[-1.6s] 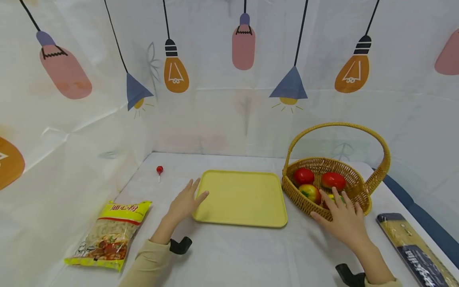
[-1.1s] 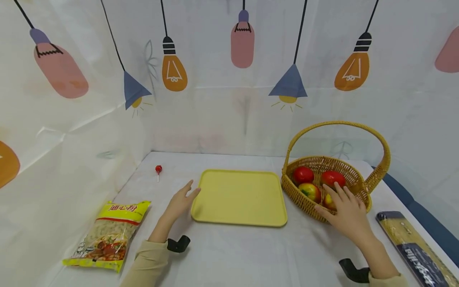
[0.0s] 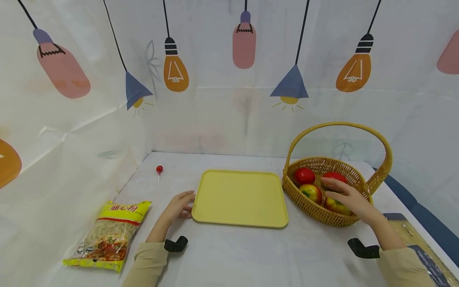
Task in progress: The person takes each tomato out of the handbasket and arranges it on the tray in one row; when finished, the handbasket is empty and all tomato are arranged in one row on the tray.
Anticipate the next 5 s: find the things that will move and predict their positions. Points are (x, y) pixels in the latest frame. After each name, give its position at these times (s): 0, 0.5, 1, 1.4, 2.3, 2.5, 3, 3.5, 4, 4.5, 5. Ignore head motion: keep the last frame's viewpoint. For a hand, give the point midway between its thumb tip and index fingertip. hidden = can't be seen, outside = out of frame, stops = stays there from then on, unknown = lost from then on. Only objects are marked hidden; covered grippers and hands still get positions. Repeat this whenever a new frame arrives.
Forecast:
yellow-red tomato with green top: (311, 194) (311, 194) (311, 194) (310, 193) (311, 183) (310, 180) (304, 177) (294, 176) (279, 177) (263, 179) (249, 180)
right hand: (329, 187) (320, 184) (314, 191) (311, 196) (310, 185) (310, 181) (305, 179) (294, 177) (280, 177) (264, 179) (248, 180)

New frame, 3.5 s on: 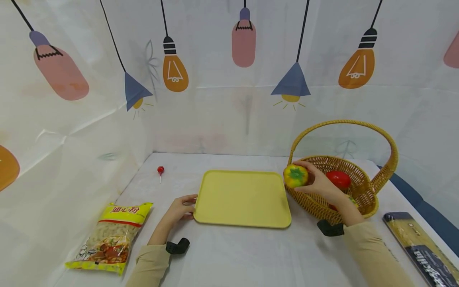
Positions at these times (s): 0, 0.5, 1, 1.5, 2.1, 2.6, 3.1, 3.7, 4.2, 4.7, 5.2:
yellow-red tomato with green top: (296, 176) (281, 177) (265, 180) (251, 180) (236, 183) (226, 185) (219, 190) (211, 192) (207, 195) stops
right hand: (296, 177) (282, 177) (265, 179) (250, 180) (235, 182) (224, 185) (217, 189) (209, 190) (204, 193) stops

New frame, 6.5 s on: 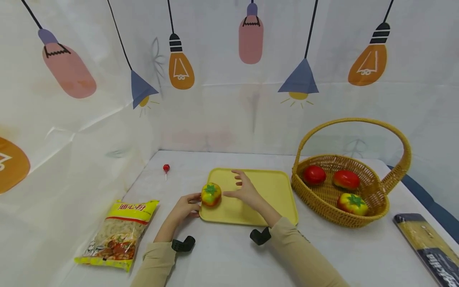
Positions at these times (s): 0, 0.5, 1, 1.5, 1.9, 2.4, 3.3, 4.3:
right hand: (228, 183) (242, 180) (252, 180) (263, 177) (275, 174) (288, 171) (308, 166) (322, 165)

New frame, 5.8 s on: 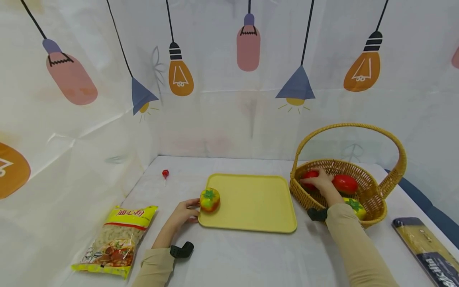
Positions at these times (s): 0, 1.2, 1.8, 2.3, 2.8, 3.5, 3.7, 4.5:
yellow-red tomato with green top: (312, 179) (316, 172) (313, 168) (314, 168) (316, 169) (313, 171) (311, 171) (302, 175)
right hand: (312, 177) (318, 170) (316, 164) (319, 166) (318, 167) (317, 170) (315, 171) (305, 174)

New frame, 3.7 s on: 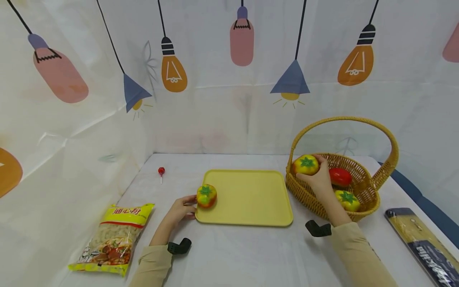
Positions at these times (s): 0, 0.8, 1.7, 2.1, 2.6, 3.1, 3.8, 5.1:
yellow-red tomato with green top: (306, 166) (297, 170) (284, 173) (278, 175) (271, 176) (263, 178) (253, 183) (238, 194)
right hand: (310, 165) (301, 169) (287, 173) (281, 175) (272, 176) (265, 179) (254, 183) (237, 194)

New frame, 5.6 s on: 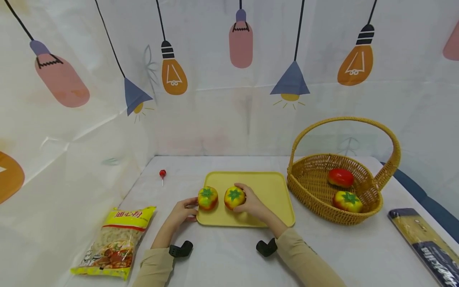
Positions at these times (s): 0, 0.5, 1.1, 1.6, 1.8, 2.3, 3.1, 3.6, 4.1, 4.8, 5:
right hand: (234, 199) (230, 198) (228, 197) (229, 196) (231, 195) (238, 192) (250, 187) (256, 184) (264, 182) (281, 178) (287, 177)

